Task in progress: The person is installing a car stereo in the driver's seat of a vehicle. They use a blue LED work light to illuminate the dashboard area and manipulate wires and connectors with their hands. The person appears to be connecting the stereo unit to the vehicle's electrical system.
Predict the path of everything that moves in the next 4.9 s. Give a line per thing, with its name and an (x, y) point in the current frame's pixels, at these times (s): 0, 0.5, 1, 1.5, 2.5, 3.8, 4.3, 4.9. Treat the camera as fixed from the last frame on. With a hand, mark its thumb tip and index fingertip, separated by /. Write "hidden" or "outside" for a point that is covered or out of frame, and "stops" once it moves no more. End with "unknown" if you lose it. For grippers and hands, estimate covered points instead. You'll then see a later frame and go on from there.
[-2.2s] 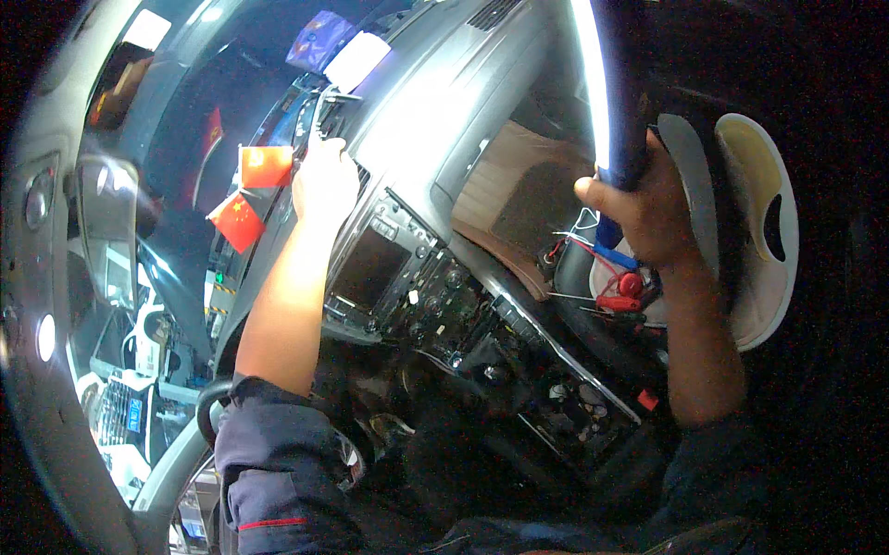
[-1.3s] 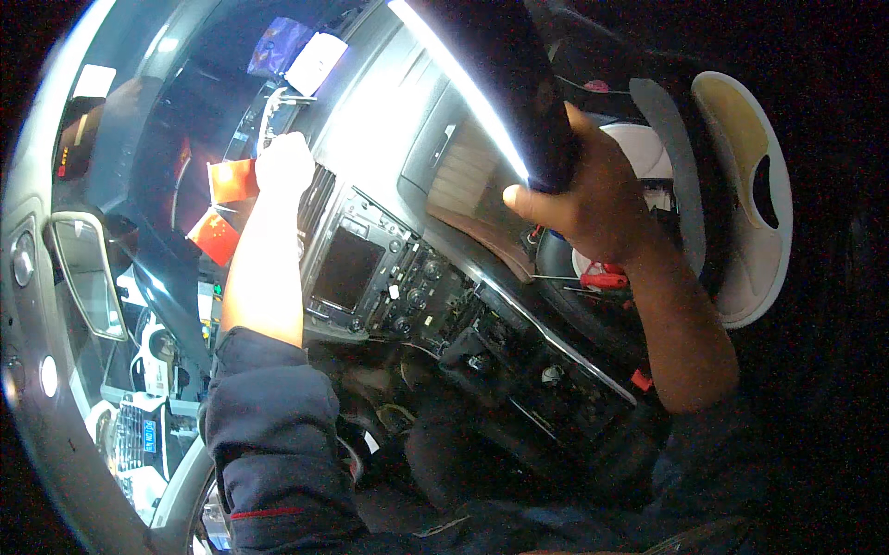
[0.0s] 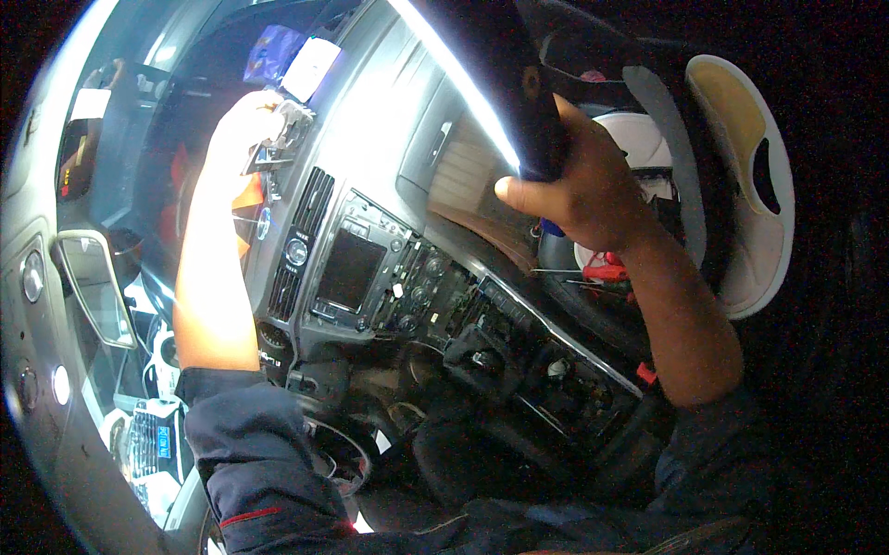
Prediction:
blue LED work light: (500, 97) (403, 240) (425, 239) (453, 268) (464, 251) (465, 254) (462, 255) (457, 253)
black climate control trim panel: (283, 136) (371, 308) (407, 287) (425, 297) (431, 285) (429, 281) stops
left hand: (272, 119)/(281, 103) (281, 205)/(300, 187) (384, 316)/(387, 298) (455, 334)/(394, 298) (433, 319)/(384, 298) (432, 315)/(399, 289) (416, 293)/(388, 291) (410, 272)/(397, 264)
right hand: (504, 185)/(521, 143) (468, 331)/(430, 250) (434, 321)/(439, 304) (454, 321)/(457, 309) (464, 309)/(467, 297) (468, 312)/(471, 302) (466, 312)/(469, 297) (465, 314)/(465, 308)

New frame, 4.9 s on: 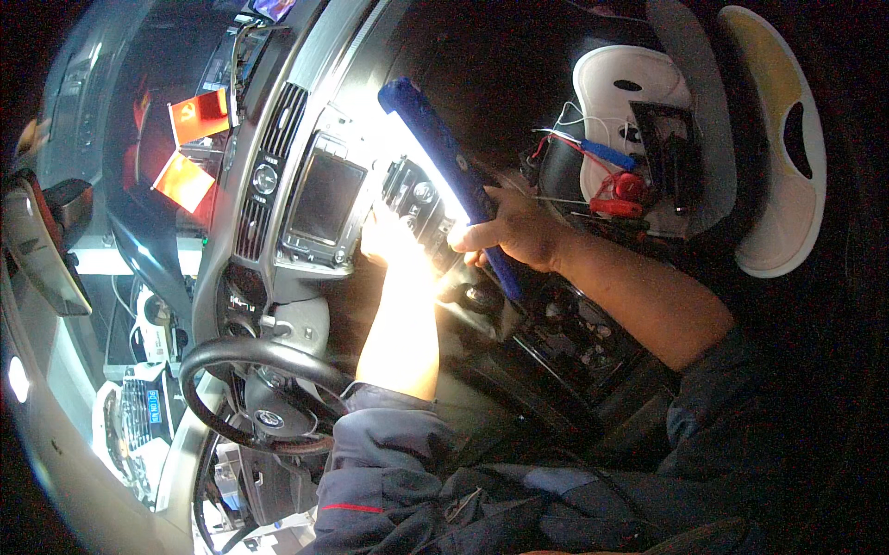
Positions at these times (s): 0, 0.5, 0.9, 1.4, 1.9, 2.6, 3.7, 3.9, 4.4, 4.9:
blue LED work light: (450, 172) (450, 172) (434, 149) (403, 161) (399, 166) (391, 170) (413, 130) (423, 121) (427, 123) (432, 180)
black climate control trim panel: (414, 203) (414, 206) (413, 211) (398, 224) (391, 231) (399, 231) (407, 218) (406, 218) (410, 217) (411, 225)
left hand: (393, 199)/(378, 190) (382, 222)/(388, 218) (394, 242)/(392, 237) (402, 247)/(386, 242) (398, 249)/(382, 242) (373, 255)/(372, 271) (380, 235)/(369, 270) (378, 231)/(363, 266) (391, 250)/(374, 263) (404, 262)/(381, 267)
right hand: (460, 243)/(459, 237) (460, 245)/(463, 225) (452, 200)/(449, 159) (404, 196)/(420, 151) (401, 192)/(420, 153) (398, 193)/(416, 156) (411, 168)/(436, 130) (416, 161)/(442, 127) (418, 164)/(444, 123) (449, 193)/(443, 156)

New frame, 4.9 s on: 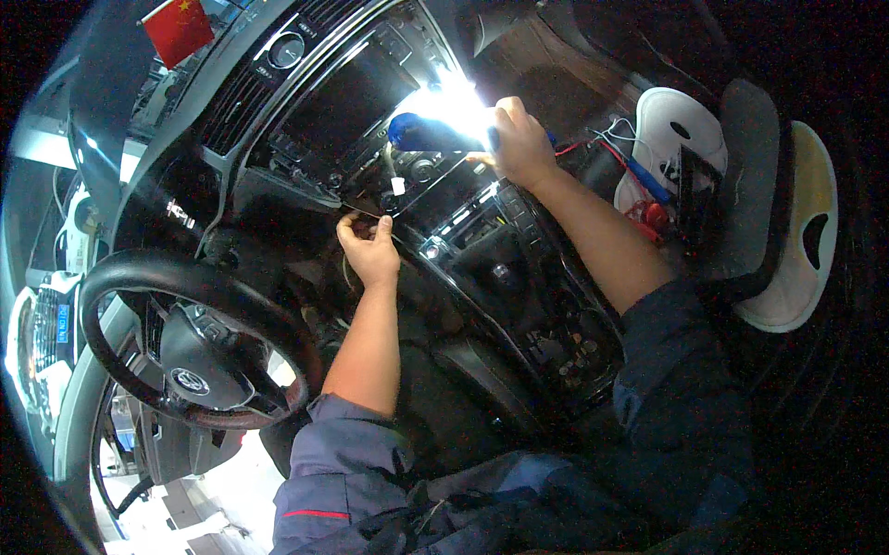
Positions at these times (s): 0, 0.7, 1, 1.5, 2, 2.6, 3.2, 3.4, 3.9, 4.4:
blue LED work light: (461, 135) (451, 148) (442, 153) (469, 160) (508, 98) (473, 80) (475, 86) (479, 88) (492, 96) (497, 102)
black climate control trim panel: (421, 175) (419, 177) (420, 182) (418, 180) (418, 180) (442, 158) (421, 169) (414, 170) (422, 169) (428, 170)
left hand: (389, 216)/(360, 214) (410, 204)/(353, 214) (412, 198)/(352, 213) (389, 227)/(385, 228) (487, 213)/(478, 209) (442, 183)/(431, 130) (393, 213)/(375, 216) (349, 200)/(346, 221) (356, 200)/(356, 218) (376, 211)/(352, 213)
right hand: (472, 156)/(486, 114) (453, 175)/(477, 127) (452, 171)/(473, 133) (477, 180)/(487, 143) (490, 136)/(519, 110) (461, 115)/(502, 91) (462, 118)/(498, 91) (464, 119)/(499, 94) (475, 125)/(507, 99) (479, 134)/(507, 108)

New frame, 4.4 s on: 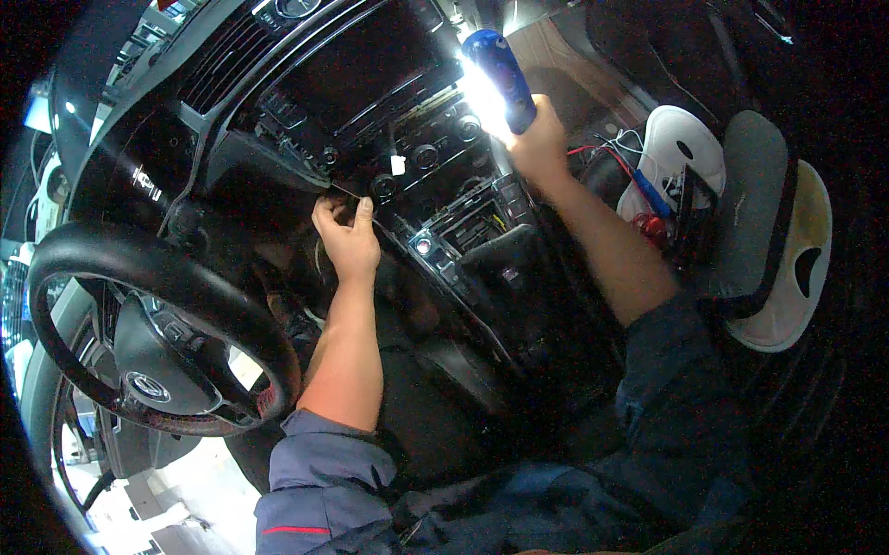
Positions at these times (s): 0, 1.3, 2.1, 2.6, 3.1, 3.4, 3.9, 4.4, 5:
blue LED work light: (510, 94) (447, 172) (452, 233) (443, 240) (482, 197) (445, 208) (434, 194) (453, 158) (457, 169)
black climate control trim panel: (424, 158) (378, 199) (423, 163) (420, 161) (434, 146) (428, 154) (428, 152) (426, 128) (426, 129)
left hand: (363, 197)/(335, 197) (363, 205)/(353, 202) (382, 207)/(347, 186) (382, 209)/(350, 176) (398, 179)/(382, 155) (397, 182)/(382, 156) (397, 160)/(381, 145) (396, 173)/(383, 154) (466, 180)/(452, 136)
right hand: (486, 125)/(519, 103) (468, 185)/(461, 139) (483, 228)/(470, 194) (478, 235)/(465, 200) (515, 214)/(506, 168) (478, 210)/(446, 158) (450, 217)/(443, 142) (478, 172)/(470, 98) (471, 191)/(478, 113)

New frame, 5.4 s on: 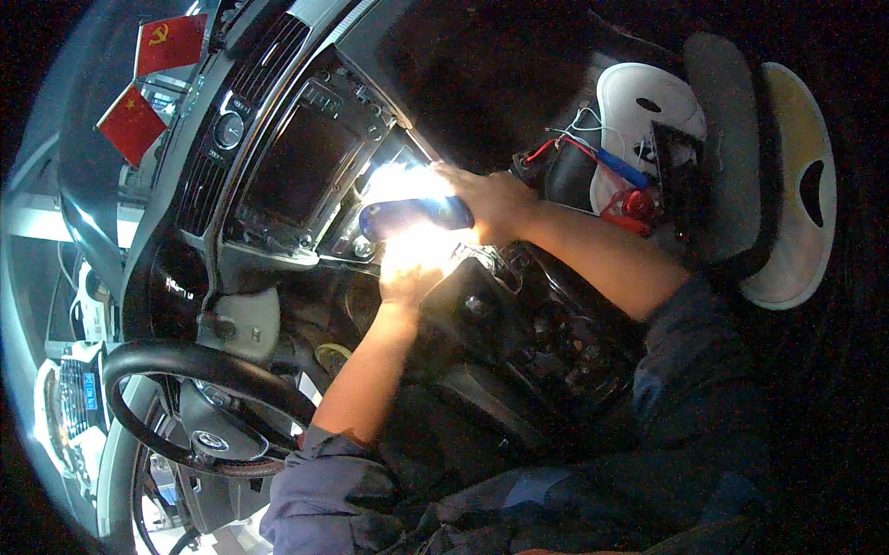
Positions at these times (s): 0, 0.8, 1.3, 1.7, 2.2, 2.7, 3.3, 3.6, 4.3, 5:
blue LED work light: (433, 215) (463, 143) (556, 123) (654, 114) (771, 122) (727, 111) (599, 249) (595, 154) (640, 8) (694, 49)
left hand: (446, 244)/(430, 224) (402, 336)/(405, 315) outside (683, 380)/(672, 381) (638, 162)/(629, 146) (544, 287)/(539, 274) (444, 437)/(442, 430) (442, 428)/(440, 423) (461, 313)/(460, 300) (486, 184)/(480, 174)
right hand: (459, 228)/(436, 165) (500, 193)/(469, 139) (782, 135)/(752, 21) (770, 138)/(752, 72) (774, 180)/(762, 99) (758, 176)/(748, 98) (659, 274)/(628, 166) (660, 223)/(639, 90) (706, 130)/(709, 62) (696, 127)/(698, 67)

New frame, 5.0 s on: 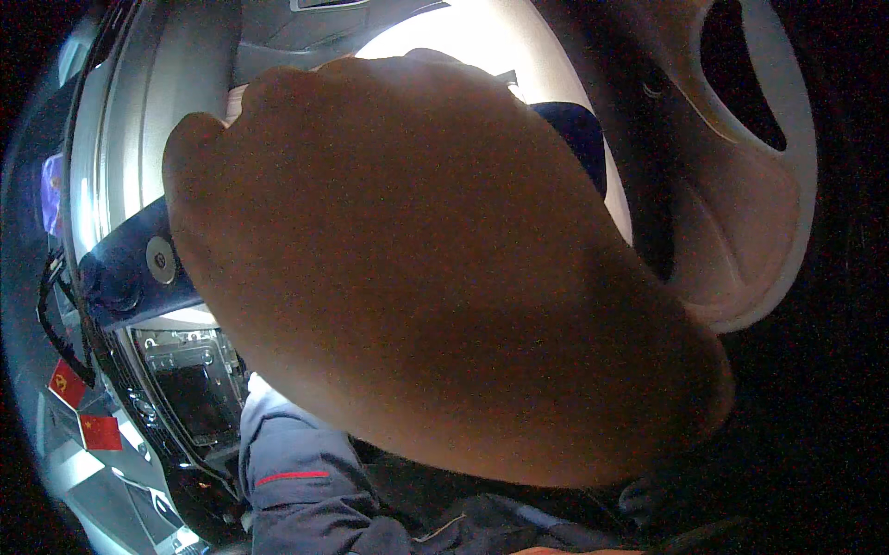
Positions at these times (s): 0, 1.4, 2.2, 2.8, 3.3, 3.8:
blue LED work light: (160, 257) (273, 331) (310, 302) (299, 352) (289, 357) (294, 341)
small console storage tray: hidden (319, 427) (329, 367) (310, 391) (311, 362) (317, 362)
left hand: (352, 246)/(343, 238) (231, 368)/(247, 342) (329, 316)/(297, 280) (314, 396)/(278, 359) (332, 363)/(281, 347) (337, 361)/(291, 353)
right hand: (291, 338)/(219, 208) (317, 389)/(288, 353) (301, 323)/(308, 328) (363, 388)/(306, 316) (341, 389)/(302, 341) (354, 375)/(282, 320)

